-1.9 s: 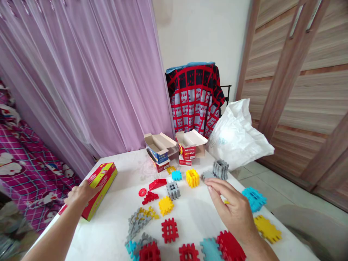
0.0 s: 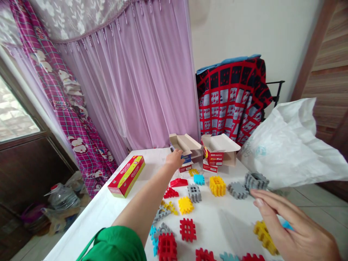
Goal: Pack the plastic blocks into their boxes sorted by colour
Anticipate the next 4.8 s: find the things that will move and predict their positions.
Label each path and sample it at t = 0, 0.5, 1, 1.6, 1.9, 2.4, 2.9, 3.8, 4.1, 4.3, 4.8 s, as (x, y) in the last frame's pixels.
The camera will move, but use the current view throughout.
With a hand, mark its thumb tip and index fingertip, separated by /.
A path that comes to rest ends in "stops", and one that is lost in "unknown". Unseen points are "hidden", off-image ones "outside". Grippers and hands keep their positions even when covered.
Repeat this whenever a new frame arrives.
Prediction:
blue cardboard box: (182, 147) (165, 142) (86, 239) (110, 254) (107, 255) (113, 248) (118, 246) (123, 242) (126, 242) (126, 239) (130, 234)
left hand: (185, 158)/(182, 153) (168, 162)/(165, 158) outside/(122, 227) outside/(107, 218) outside outside (87, 258)/(94, 234) outside/(115, 238) outside/(119, 236) outside/(121, 236) outside/(125, 235)
right hand: (261, 206)/(254, 197) (256, 204)/(248, 197) (217, 237)/(204, 230) outside outside outside outside outside outside outside outside

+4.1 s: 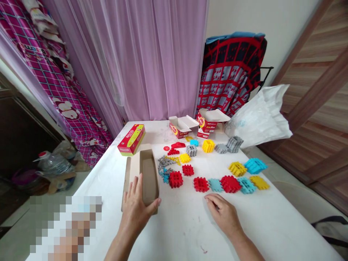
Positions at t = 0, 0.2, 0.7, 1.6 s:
left hand: (154, 197)/(140, 175) (154, 196)/(142, 174) (155, 193)/(145, 173) (141, 199)/(144, 184)

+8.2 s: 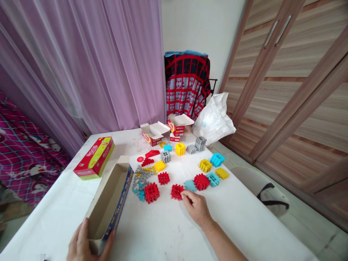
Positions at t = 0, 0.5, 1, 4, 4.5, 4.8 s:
left hand: (109, 231)/(84, 217) (108, 231)/(83, 217) (86, 230)/(84, 209) (90, 209)/(74, 185) unknown

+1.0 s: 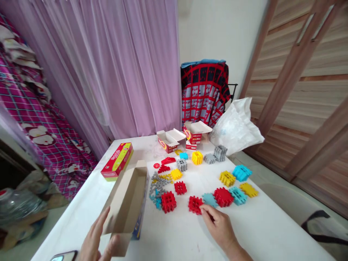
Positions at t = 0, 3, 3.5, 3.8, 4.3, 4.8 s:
left hand: (110, 229)/(109, 208) (113, 209)/(102, 184) unknown
right hand: (203, 209)/(198, 210) (203, 208)/(198, 210) (204, 209)/(199, 212) (207, 209)/(201, 210) (196, 214)/(191, 194) (197, 212)/(190, 194)

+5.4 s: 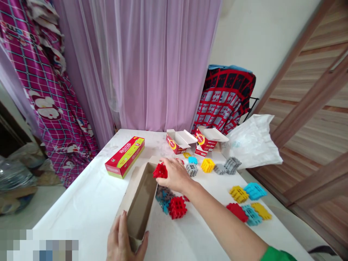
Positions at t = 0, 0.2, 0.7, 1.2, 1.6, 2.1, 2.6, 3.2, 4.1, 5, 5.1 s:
red waffle block: (160, 172) (152, 169) (151, 179) stops
red waffle block: (177, 205) (177, 205) (177, 205) (177, 204) (178, 203) (152, 182) (148, 192) stops
red waffle block: (178, 215) (178, 215) (178, 215) (178, 215) (178, 215) (178, 215) (178, 215) (176, 208) (176, 208) (161, 196) (151, 196)
left hand: (140, 228)/(121, 211) (140, 226)/(123, 212) (139, 228)/(123, 211) (142, 227)/(122, 209) (142, 227)/(122, 208) (144, 228)/(125, 209) (144, 228)/(125, 210) (145, 228)/(125, 208) (145, 228)/(125, 209) (144, 230)/(128, 211) (144, 230)/(128, 211)
right hand: (158, 179)/(159, 161) (150, 177)/(152, 161) (156, 171)/(156, 163) (181, 221)/(173, 195) (181, 215)/(173, 193) (149, 193)/(150, 172) (156, 184)/(153, 170) (180, 218)/(174, 201) (179, 218)/(173, 200) (162, 207)/(161, 185) (152, 209)/(152, 185)

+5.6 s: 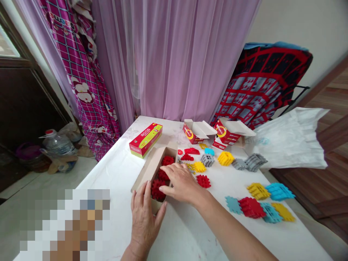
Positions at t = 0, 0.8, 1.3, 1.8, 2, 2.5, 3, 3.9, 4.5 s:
red waffle block: (203, 181) (203, 181) (202, 173) (170, 155) (168, 160) stops
red waffle block: (252, 206) (252, 206) (252, 206) (252, 206) (252, 206) (252, 206) (253, 205) (171, 164) (166, 171)
right hand: (160, 188)/(160, 173) (206, 189)/(199, 177) (202, 180)/(200, 167) (171, 160)/(170, 149) (170, 162)/(169, 149) (238, 180)/(232, 176) (257, 217)/(241, 193) (168, 172)/(170, 160) (212, 172)/(208, 173)

